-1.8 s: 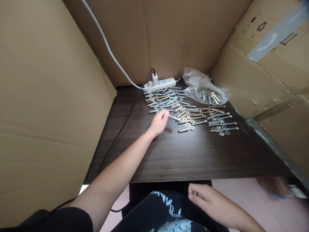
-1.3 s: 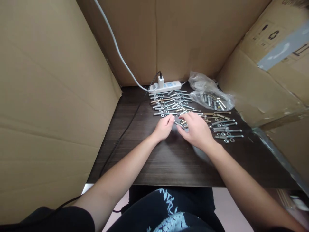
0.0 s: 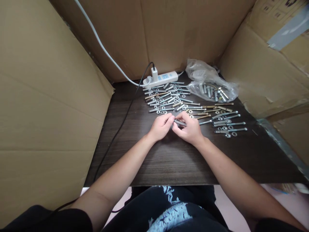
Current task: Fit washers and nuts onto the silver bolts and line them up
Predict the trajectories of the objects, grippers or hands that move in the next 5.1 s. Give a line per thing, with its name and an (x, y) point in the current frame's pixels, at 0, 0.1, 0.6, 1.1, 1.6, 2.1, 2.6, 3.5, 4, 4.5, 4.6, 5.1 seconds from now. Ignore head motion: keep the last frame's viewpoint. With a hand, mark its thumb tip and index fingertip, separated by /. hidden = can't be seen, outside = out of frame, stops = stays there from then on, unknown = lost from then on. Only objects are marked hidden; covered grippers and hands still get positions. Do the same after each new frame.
silver bolt with nut: (179, 122) (179, 123) (178, 123) (179, 125) (179, 125) (179, 119) (179, 120) (178, 121) (178, 121) (180, 121) (179, 122) (175, 117)
left hand: (175, 117)/(170, 125) (175, 119)/(172, 124) (172, 115)/(161, 127) (175, 121)/(170, 129) (175, 117)/(171, 128) (172, 115)/(172, 121) (173, 120)/(172, 121) (172, 117)/(169, 124) (172, 118)/(170, 120) (172, 120)/(172, 122) (172, 119)/(171, 121) (175, 120)/(172, 125)
right hand: (174, 125)/(177, 122) (173, 125)/(176, 122) (174, 125)/(176, 122) (173, 126)/(176, 123) (173, 126)/(174, 122) (174, 121)/(174, 118) (174, 123)/(177, 121) (173, 123)/(175, 122) (173, 123)/(175, 122) (173, 121)/(175, 121) (173, 121)/(175, 123) (177, 115)/(181, 123)

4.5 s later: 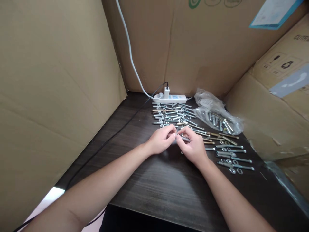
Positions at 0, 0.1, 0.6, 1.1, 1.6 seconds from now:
silver bolt with nut: (183, 139) (183, 139) (179, 133) (180, 133) (183, 136)
left hand: (176, 135)/(175, 137) (176, 134)/(174, 136) (179, 135)/(175, 141) (180, 137)/(177, 141) (182, 141)/(181, 139)
right hand: (177, 137)/(178, 138) (177, 137)/(178, 139) (181, 131)/(185, 140) (180, 132)/(183, 141) (184, 130)/(189, 140)

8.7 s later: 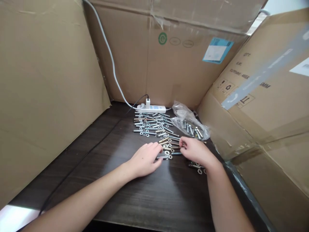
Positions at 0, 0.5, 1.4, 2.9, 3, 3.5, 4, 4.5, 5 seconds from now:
silver bolt: (162, 157) (163, 154) (158, 141) (158, 152) (159, 152) (148, 145) (153, 142) (153, 144) (154, 145)
left hand: (162, 159)/(162, 157) (159, 156)/(160, 155) (155, 144)/(154, 143) (161, 155)/(164, 153) (161, 155)/(165, 150) (152, 141)/(153, 142) (153, 137)/(149, 141) (151, 138)/(150, 141) (151, 139)/(150, 142)
right hand: (184, 148)/(181, 148) (182, 154)/(179, 154) (168, 144)/(166, 142) (160, 148)/(154, 138) (162, 147)/(155, 136) (172, 156)/(172, 155) (169, 160)/(166, 157) (170, 159)/(165, 158) (170, 161)/(169, 160)

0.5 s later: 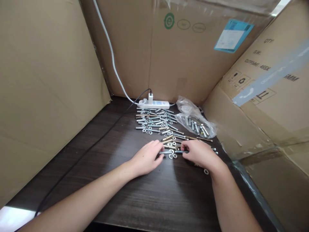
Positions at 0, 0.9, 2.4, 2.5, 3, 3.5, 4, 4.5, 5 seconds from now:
silver bolt: (166, 153) (161, 140) (160, 151) (162, 152) (150, 144) (156, 141) (156, 143) (157, 144) (158, 145)
silver washer: (171, 156) (171, 156) (171, 156) (171, 156) (171, 156) (170, 156) (170, 157) (170, 156) (164, 149)
left hand: (162, 155)/(163, 155) (157, 143)/(157, 142) (164, 155)/(167, 152) (164, 155)/(168, 149) (155, 140)/(156, 141) (156, 136)/(151, 140) (154, 137)/(153, 140) (154, 138)/(153, 141) (155, 140)/(153, 142)
right hand: (186, 153)/(183, 153) (172, 143)/(170, 141) (164, 148)/(157, 137) (166, 148)/(158, 134) (176, 155)/(175, 154) (173, 159)/(169, 156) (174, 159)/(168, 157) (173, 160)/(172, 160) (164, 152)/(166, 153)

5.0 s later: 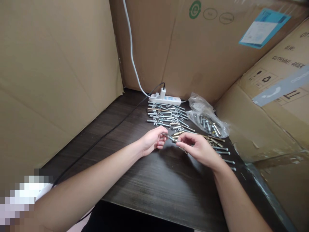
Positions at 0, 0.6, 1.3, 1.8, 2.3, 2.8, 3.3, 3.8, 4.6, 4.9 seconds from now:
left hand: (168, 132)/(166, 134) (168, 132)/(164, 132) (169, 135)/(166, 135) (171, 131)/(168, 138) (175, 135)/(176, 147) (175, 135)/(173, 144) (175, 139)/(173, 146) (172, 134)/(171, 140) stops
right hand: (177, 145)/(178, 146) (174, 140)/(176, 140) (174, 140)/(176, 139) (176, 138)/(176, 135) (175, 138)/(175, 137) (178, 134)/(178, 133) (175, 137)/(173, 137) (175, 137)/(172, 135) (187, 153)/(189, 154) (186, 154)/(185, 151)

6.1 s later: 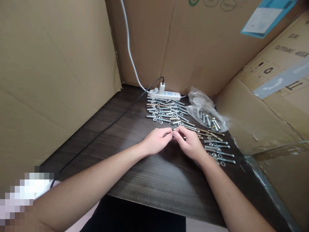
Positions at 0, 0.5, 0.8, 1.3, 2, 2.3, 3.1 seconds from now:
right hand: (173, 134)/(175, 139) (176, 136)/(176, 138) (176, 135)/(177, 141) (176, 134)/(173, 133) (174, 134)/(176, 144) (172, 136)/(176, 143) (173, 136)/(174, 140)

